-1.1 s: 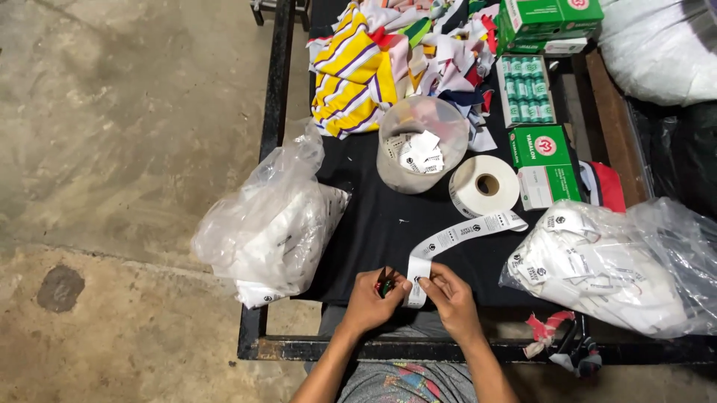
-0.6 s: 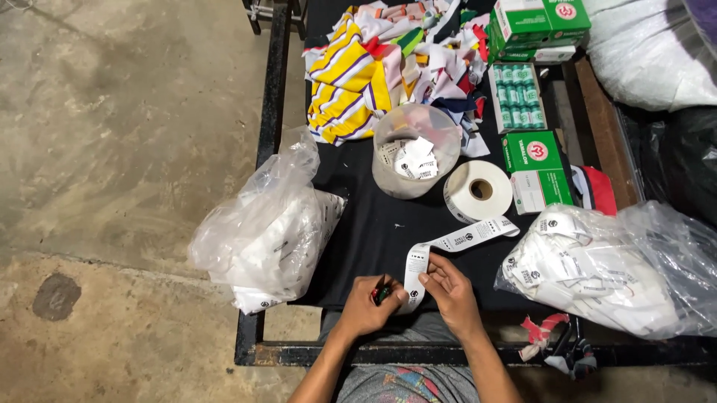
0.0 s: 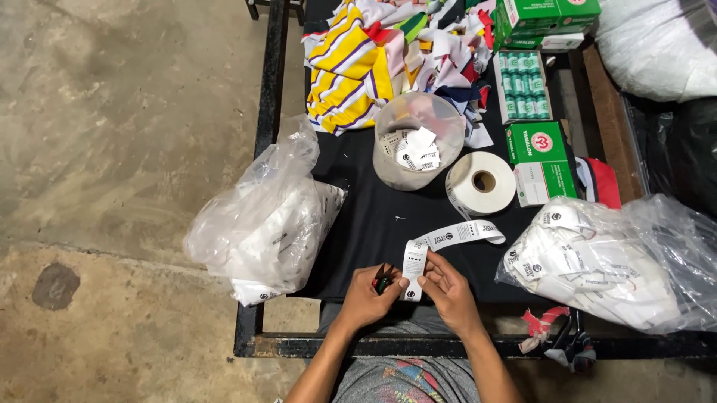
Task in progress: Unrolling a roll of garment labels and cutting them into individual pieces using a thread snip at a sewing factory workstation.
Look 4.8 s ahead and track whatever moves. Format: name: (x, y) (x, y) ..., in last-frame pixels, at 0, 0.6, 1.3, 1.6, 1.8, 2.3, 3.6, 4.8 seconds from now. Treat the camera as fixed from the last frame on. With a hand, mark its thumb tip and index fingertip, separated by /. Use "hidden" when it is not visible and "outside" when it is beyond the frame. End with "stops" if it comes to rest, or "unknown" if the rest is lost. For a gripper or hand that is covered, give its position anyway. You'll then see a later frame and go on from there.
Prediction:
white printed label strip: (419, 246) (416, 244) (419, 241) (420, 240) (416, 239) (390, 234) stops
red and green thread snip: (381, 282) (384, 282) (385, 283) (385, 283) (384, 281) (363, 241) (359, 273) (371, 279)
left hand: (406, 279)/(397, 290) (408, 279)/(393, 292) (409, 280)/(393, 293) (409, 280)/(392, 294) (407, 277)/(394, 290) (385, 234)/(382, 245) (381, 260)/(390, 264) (399, 276)/(399, 265)
right hand: (418, 280)/(419, 250) (418, 278)/(423, 244) (419, 275)/(428, 239) (418, 273)/(430, 235) (418, 270)/(432, 228) (409, 293)/(423, 245) (418, 284)/(413, 258) (418, 276)/(415, 259)

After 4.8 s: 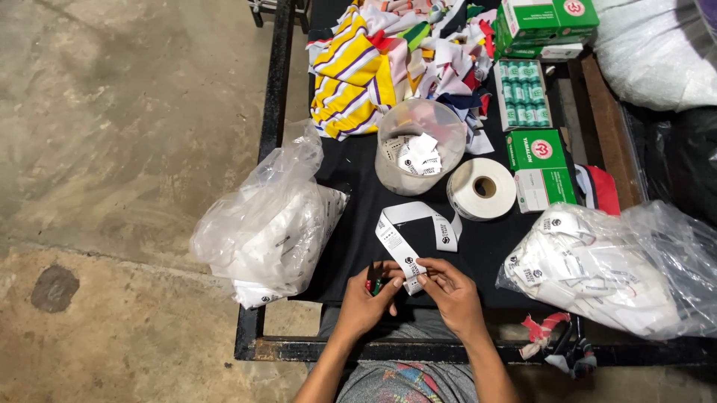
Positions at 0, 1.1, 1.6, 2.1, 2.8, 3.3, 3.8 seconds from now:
white printed label strip: (394, 240) (410, 248) (415, 246) (415, 249) (397, 258) stops
red and green thread snip: (373, 282) (384, 270) (382, 275) (380, 273) (370, 272) (362, 272) (362, 269)
left hand: (401, 279)/(401, 268) (405, 271)/(409, 259) (409, 283)/(411, 273) (403, 285)/(408, 266) (389, 270)/(393, 262) (386, 267)/(390, 261) (391, 265)/(379, 253)
right hand: (419, 280)/(417, 262) (440, 266)/(439, 258) (431, 238)/(431, 228) (429, 235)/(430, 226) (440, 302)/(435, 293) (430, 306)/(425, 299) (433, 302)/(430, 294)

